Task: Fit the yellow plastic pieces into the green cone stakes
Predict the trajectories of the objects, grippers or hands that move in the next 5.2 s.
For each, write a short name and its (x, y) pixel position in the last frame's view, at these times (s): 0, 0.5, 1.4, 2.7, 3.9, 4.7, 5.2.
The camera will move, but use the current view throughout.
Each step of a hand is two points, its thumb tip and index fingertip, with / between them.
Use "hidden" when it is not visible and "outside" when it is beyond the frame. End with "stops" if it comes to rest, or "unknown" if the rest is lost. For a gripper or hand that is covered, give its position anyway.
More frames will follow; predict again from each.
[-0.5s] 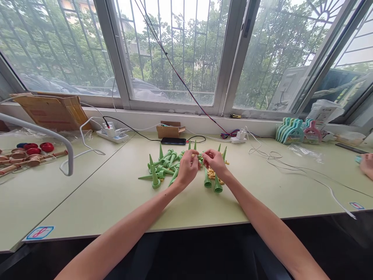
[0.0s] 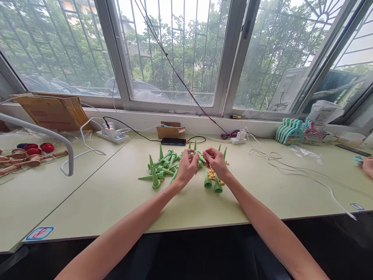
left hand: (199, 153)/(196, 153) (202, 159)/(199, 153) (197, 152)/(195, 151) (202, 161)/(200, 153) (199, 152)/(197, 157) (203, 159)/(200, 155) (200, 159)/(201, 157)

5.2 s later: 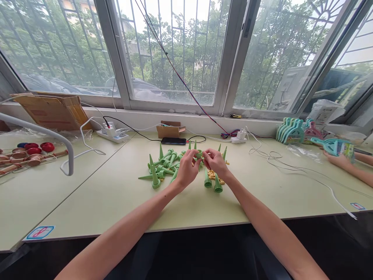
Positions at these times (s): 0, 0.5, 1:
left hand: (200, 159)/(201, 156) (200, 155)/(196, 147) (195, 149)/(194, 154)

